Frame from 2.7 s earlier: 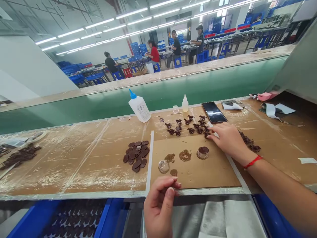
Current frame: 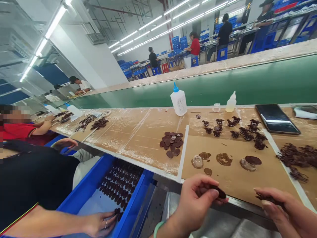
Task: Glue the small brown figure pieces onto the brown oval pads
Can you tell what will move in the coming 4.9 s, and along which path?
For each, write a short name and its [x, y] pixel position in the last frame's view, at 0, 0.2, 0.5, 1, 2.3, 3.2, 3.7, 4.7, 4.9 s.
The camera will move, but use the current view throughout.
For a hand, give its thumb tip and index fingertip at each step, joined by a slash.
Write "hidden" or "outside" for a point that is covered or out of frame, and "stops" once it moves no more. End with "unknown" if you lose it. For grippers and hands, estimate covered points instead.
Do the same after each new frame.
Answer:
brown oval pad: [218, 192] [224, 195] [241, 200] hidden hidden [233, 192] [232, 181] [227, 175] [227, 175]
small brown horse figure: hidden [259, 198] [251, 175] [238, 189] [241, 183] [266, 170] [273, 155] [254, 154] [253, 153]
left hand: [221, 190]/[214, 184] [224, 191]/[217, 192] [240, 201]/[232, 198] [248, 220]/[241, 203] [247, 216]/[243, 215] [235, 205]/[230, 182] [231, 196]/[230, 177] [229, 187]/[229, 174] [229, 186]/[229, 173]

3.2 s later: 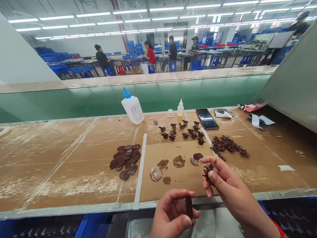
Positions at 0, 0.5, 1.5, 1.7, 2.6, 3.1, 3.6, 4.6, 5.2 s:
brown oval pad: [189, 207] [187, 193] [183, 188] [183, 188] [181, 188] [180, 188] [180, 188] [180, 192] [180, 194]
small brown horse figure: [208, 171] [211, 154] [200, 155] [199, 155] [198, 155] [199, 156] [198, 155] stops
left hand: [191, 224]/[186, 195] [188, 211]/[185, 190] [186, 202]/[183, 187] [186, 201]/[184, 186] [186, 202]/[181, 185] [184, 202]/[179, 184] [184, 201]/[180, 184] [188, 211]/[178, 182] [186, 210]/[182, 186]
right hand: [208, 170]/[201, 166] [212, 155]/[211, 155] [202, 158]/[201, 157] [202, 158]/[201, 157] [200, 158]/[200, 157] [201, 159]/[202, 157] [199, 159]/[200, 158] stops

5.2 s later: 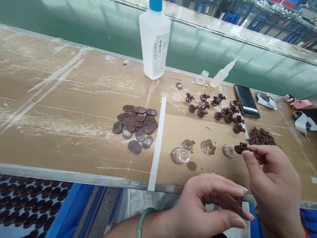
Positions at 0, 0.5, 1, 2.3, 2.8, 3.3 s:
brown oval pad: [240, 204] [239, 204] [242, 199] outside outside outside
small brown horse figure: [243, 147] [241, 148] [262, 156] outside outside outside
left hand: [254, 233]/[248, 197] [254, 234]/[248, 196] [258, 226]/[244, 186] outside outside outside
right hand: [246, 151]/[246, 151] [245, 152]/[245, 151] [262, 159]/[253, 156] outside outside outside

